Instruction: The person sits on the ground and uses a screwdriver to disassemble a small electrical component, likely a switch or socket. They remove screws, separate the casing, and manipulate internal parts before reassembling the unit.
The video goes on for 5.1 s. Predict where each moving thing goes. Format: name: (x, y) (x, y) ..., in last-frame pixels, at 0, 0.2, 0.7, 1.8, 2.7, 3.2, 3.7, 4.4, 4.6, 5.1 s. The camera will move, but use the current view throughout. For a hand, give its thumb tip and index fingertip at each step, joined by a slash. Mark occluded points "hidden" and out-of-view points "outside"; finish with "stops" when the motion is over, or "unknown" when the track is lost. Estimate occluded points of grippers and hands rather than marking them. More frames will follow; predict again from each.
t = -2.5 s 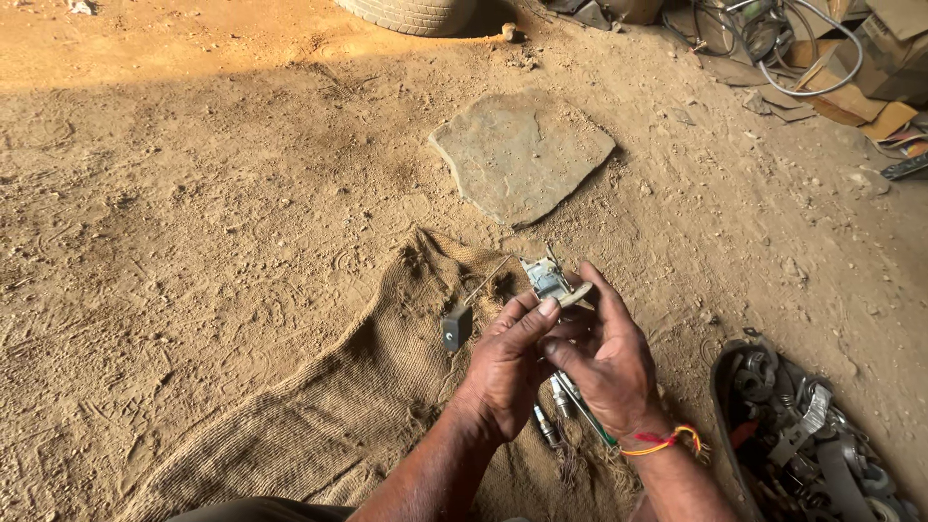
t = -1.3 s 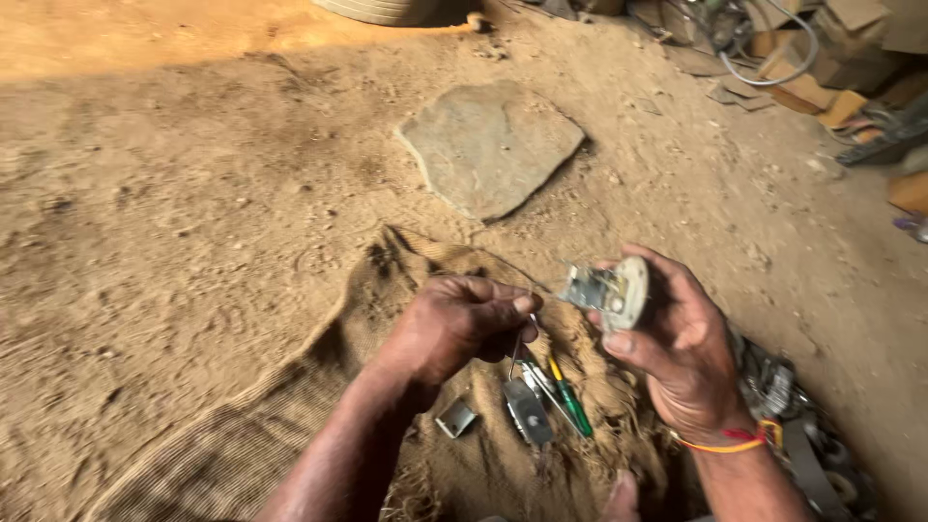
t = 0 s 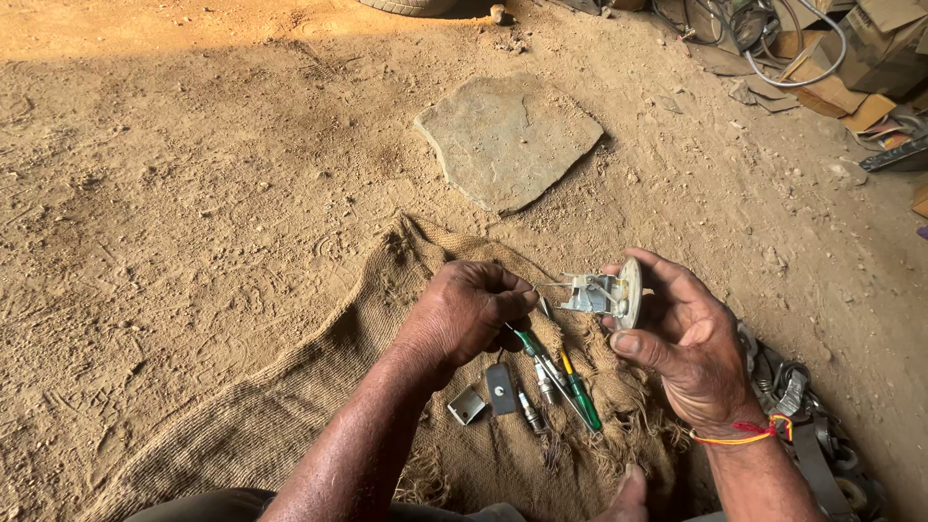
metal fuel sender unit with float arm: (609, 296) (611, 294) (612, 295) (614, 301) (609, 294) (607, 295) (599, 298) (577, 305) stops
left hand: (530, 292)/(529, 310) (534, 296)/(532, 314) (551, 308)/(548, 327) (508, 278)/(523, 273) (527, 291)/(528, 302) (537, 308)/(537, 318) (536, 314)/(535, 323) (507, 284)/(511, 294) (512, 287)/(512, 288) (513, 302)/(515, 288)
right hand: (620, 339)/(629, 257) (621, 336)/(631, 255) (620, 334)/(629, 257) (653, 299)/(619, 285) (614, 343)/(627, 255) (610, 346)/(626, 254) (603, 349)/(619, 258) (587, 350)/(603, 270) stops

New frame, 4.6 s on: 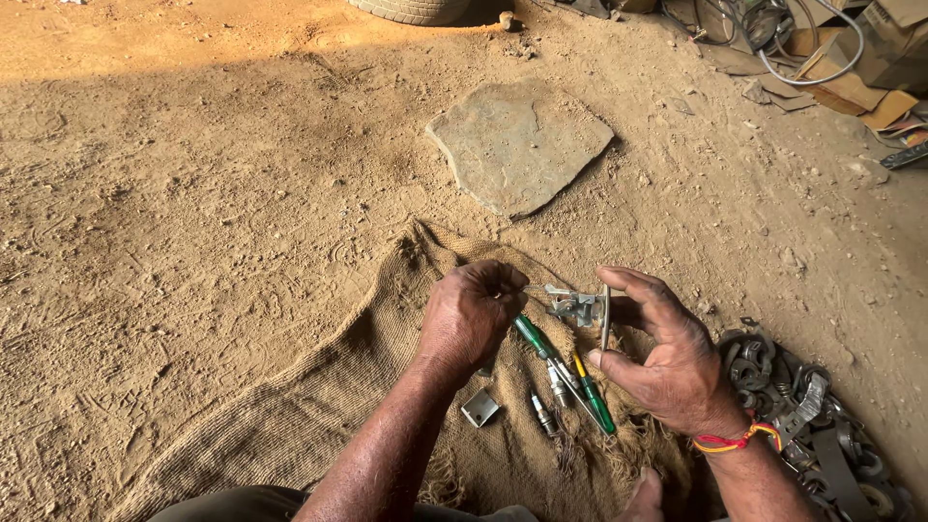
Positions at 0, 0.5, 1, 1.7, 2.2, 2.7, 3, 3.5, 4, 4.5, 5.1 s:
metal fuel sender unit with float arm: (587, 309) (587, 308) (586, 314) (595, 305) (606, 299) (607, 302) (610, 302) (610, 303) (622, 301) stops
left hand: (522, 291)/(522, 292) (524, 306)/(526, 292) (519, 293)/(523, 297) (514, 310)/(534, 302) (550, 331)/(553, 310) (535, 305)/(546, 292) (542, 309)/(553, 300) (555, 316)/(565, 309) (537, 307)/(552, 298) (534, 293)/(550, 286) (489, 275)/(509, 274)
right hand: (596, 356)/(606, 274) (594, 356)/(608, 272) (593, 361)/(602, 274) (597, 356)/(614, 269) (610, 336)/(629, 265) (626, 325)/(623, 275) (633, 312)/(619, 282) (638, 304)/(622, 287) (663, 293)/(623, 291) (671, 291)/(626, 292) (657, 307)/(632, 281)

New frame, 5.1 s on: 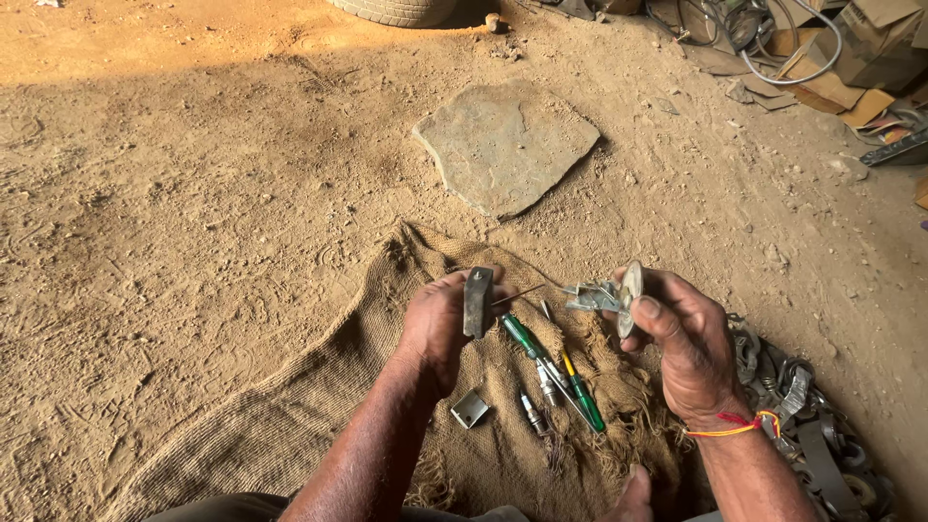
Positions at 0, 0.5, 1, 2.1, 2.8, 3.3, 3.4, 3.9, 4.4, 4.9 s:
metal fuel sender unit with float arm: (612, 297) (609, 286) (619, 277) (604, 296) (593, 298) (563, 292) (557, 293) (533, 310) (494, 306) (483, 294)
left hand: (477, 274)/(498, 273) (457, 278)/(476, 261) (456, 284)/(467, 263) (534, 313)/(588, 293) (512, 325)/(574, 297) (481, 332)/(485, 323) (519, 359)/(526, 346) (507, 316)/(557, 323) (453, 292)/(507, 287) (449, 268)/(495, 267)
right hand: (643, 303)/(620, 278) (618, 319)/(635, 255) (621, 321)/(652, 247) (613, 325)/(618, 264) (595, 331)/(612, 264) (574, 306)/(586, 290) (565, 312)/(576, 295) (521, 347)/(564, 304) (555, 338)/(570, 294) (584, 386)/(582, 389)

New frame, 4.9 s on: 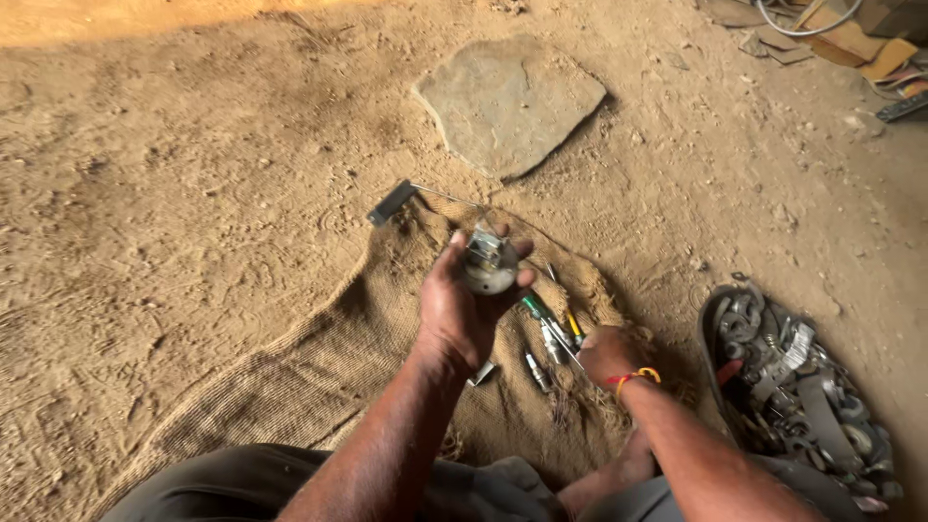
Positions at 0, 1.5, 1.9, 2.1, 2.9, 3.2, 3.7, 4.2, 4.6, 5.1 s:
metal fuel sender unit with float arm: (487, 260) (468, 255) (468, 251) (476, 253) (481, 266) (492, 280) (493, 283) (492, 282) (496, 281) (495, 274)
green-handled screwdriver with yellow shaft: (574, 326) (603, 322) (639, 244) (657, 260) (703, 239) (688, 245) (670, 244) (668, 244) (641, 255) (650, 266)
left hand: (452, 234)/(499, 232) (421, 226)/(457, 226) (422, 223)/(458, 222) (428, 219)/(465, 223) (438, 238)/(489, 236) (456, 248)/(510, 256) (458, 251)/(502, 257) (456, 252)/(491, 256) (459, 253)/(498, 260) (451, 253)/(494, 259)
right hand: (589, 353)/(588, 356) (581, 359)/(585, 362) (606, 263)/(618, 262) (595, 263)/(611, 278) (593, 275)/(607, 263) (577, 268)/(593, 259) (569, 272)/(584, 262) (564, 282)/(575, 271) (548, 289)/(560, 281) (542, 291)/(560, 286)

